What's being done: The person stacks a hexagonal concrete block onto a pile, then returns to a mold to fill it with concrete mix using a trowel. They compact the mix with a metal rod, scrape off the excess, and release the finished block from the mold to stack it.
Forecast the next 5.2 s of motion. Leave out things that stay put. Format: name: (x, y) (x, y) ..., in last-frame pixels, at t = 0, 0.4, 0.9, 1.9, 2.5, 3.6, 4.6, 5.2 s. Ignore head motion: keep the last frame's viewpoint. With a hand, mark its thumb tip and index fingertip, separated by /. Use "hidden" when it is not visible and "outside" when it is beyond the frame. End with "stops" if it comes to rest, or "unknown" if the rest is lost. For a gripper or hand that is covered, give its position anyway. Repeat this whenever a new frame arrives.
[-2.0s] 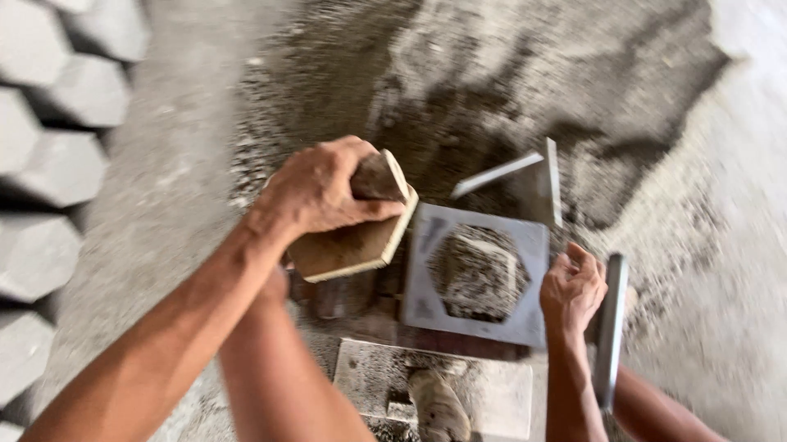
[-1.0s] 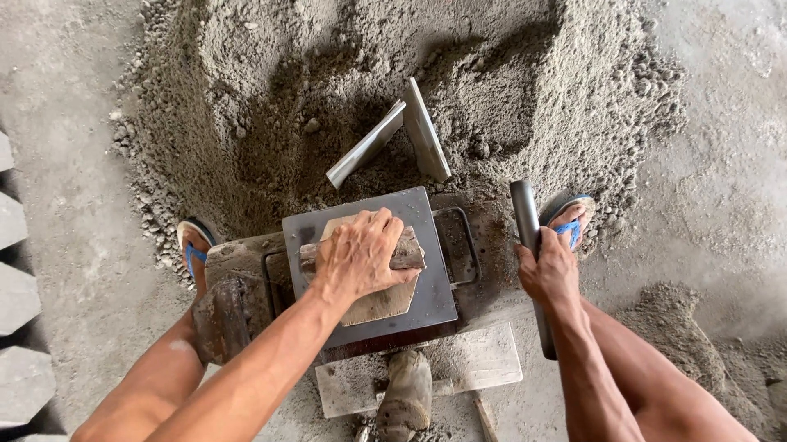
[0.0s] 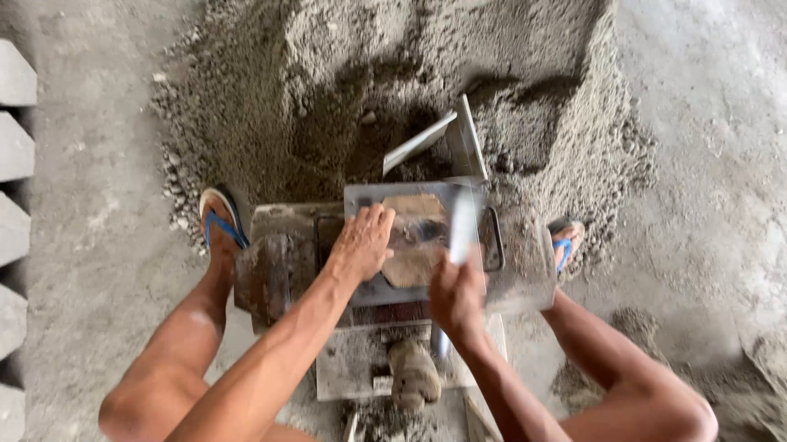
wooden hexagonal tamper: (411, 239) (407, 234) (411, 242) (416, 242) (77, 365) (245, 410) stops
metal rod: (456, 270) (462, 255) (441, 304) (485, 264) stops
left hand: (393, 254)/(385, 228) (389, 249)/(384, 221) (386, 253)/(386, 218) (439, 252)/(430, 222) (110, 346)/(70, 312) (382, 269)/(348, 238) outside outside
right hand: (421, 241)/(419, 271) (440, 260)/(440, 261) (437, 286)/(438, 272) (506, 257)/(499, 240) (97, 346)/(55, 313) (397, 202)/(419, 172) outside (590, 438)/outside

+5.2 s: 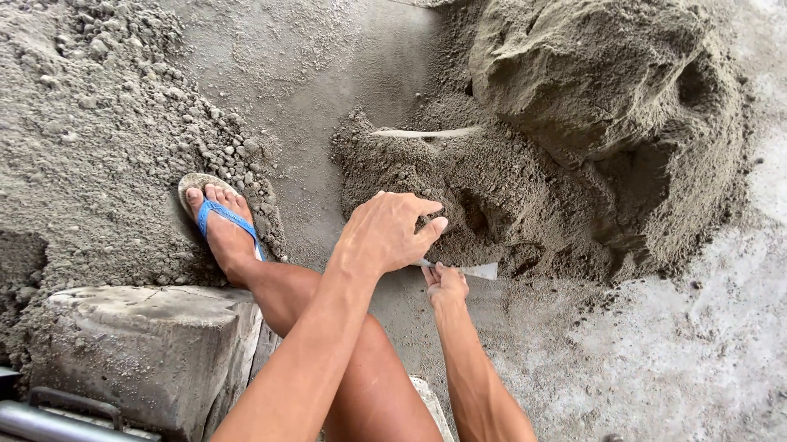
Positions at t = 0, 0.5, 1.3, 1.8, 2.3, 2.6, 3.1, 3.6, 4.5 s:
flat rectangular metal trowel: (460, 268) (434, 202) outside outside outside outside outside outside (180, 285)
left hand: (441, 218)/(439, 208) (211, 281)/(224, 231) outside outside outside outside outside outside (80, 335)/(124, 289)
right hand: (437, 266)/(454, 268) (425, 234)/(446, 219) outside outside outside outside outside outside (201, 285)/(196, 246)

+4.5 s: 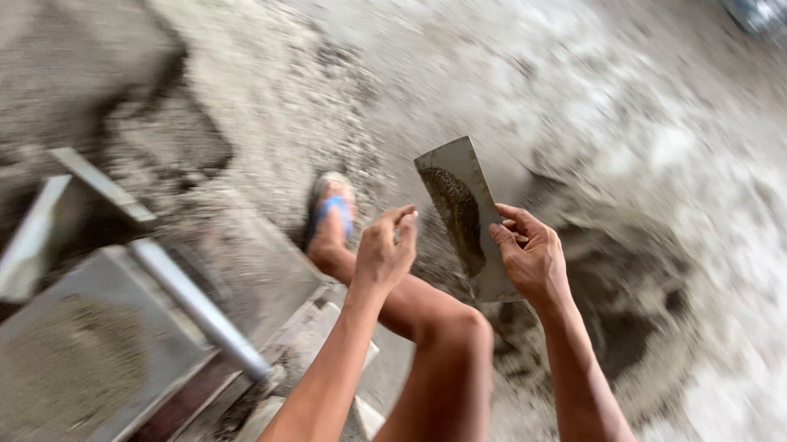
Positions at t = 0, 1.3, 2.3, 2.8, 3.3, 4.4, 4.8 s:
metal rod: (199, 309) (199, 309) (199, 309) (199, 309) (196, 306) outside outside
rusty hexagonal press plate: hidden outside (41, 375) (56, 368) (60, 366) (25, 399) (27, 394)
left hand: (409, 215)/(415, 209) outside (16, 401)/outside (32, 388)/outside (66, 363)/(31, 312) outside outside
right hand: (492, 226)/(495, 208) outside (4, 394)/outside (37, 375)/(23, 352) (186, 310)/(210, 290) outside outside

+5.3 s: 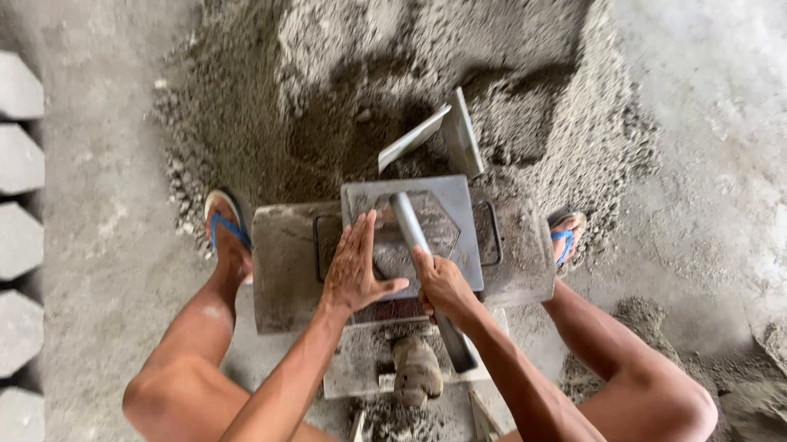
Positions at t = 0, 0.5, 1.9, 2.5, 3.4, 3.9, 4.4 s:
metal rod: (430, 280) (438, 276) (430, 283) (472, 277) (550, 250) stops
square steel mold with handles: (411, 238) (411, 238) (411, 238) (411, 238) (411, 238) (415, 275) (416, 265)
rusty hexagonal press plate: (409, 236) (410, 237) (409, 238) (415, 230) (415, 234) (416, 273) (417, 264)
left hand: (411, 287)/(373, 216) (411, 289)/(374, 217) (412, 285)/(371, 219) (411, 232)/(391, 193) (335, 200)/(324, 191) (328, 239)/(324, 252) (329, 231)/(331, 254)
right hand: (417, 248)/(418, 280) (425, 244)/(430, 275) (421, 254)/(419, 285) (475, 247)/(465, 278) (495, 208)/(500, 188) (481, 225)/(481, 223) (484, 219)/(482, 217)

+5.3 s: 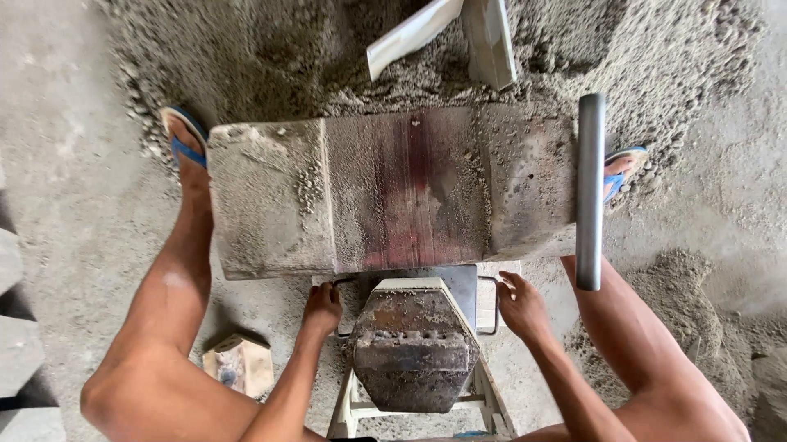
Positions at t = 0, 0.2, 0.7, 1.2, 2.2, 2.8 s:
square steel mold with handles: (416, 301) (411, 320) stops
rusty hexagonal press plate: (412, 347) (412, 347) (415, 350) (292, 239) (252, 196) (252, 196)
hexagonal concrete block: (412, 331) (412, 331) (412, 331) (412, 331) (412, 349) (221, 277)
left hand: (336, 288)/(337, 297) (337, 314)/(350, 311) (407, 412)/(413, 353) (261, 255)/(243, 231) (313, 318)/(366, 303) outside
right hand: (496, 286)/(498, 273) (468, 350)/(470, 315) (423, 396)/(426, 356) (269, 250)/(237, 220) (499, 316)/(451, 293) (163, 81)/(173, 108)

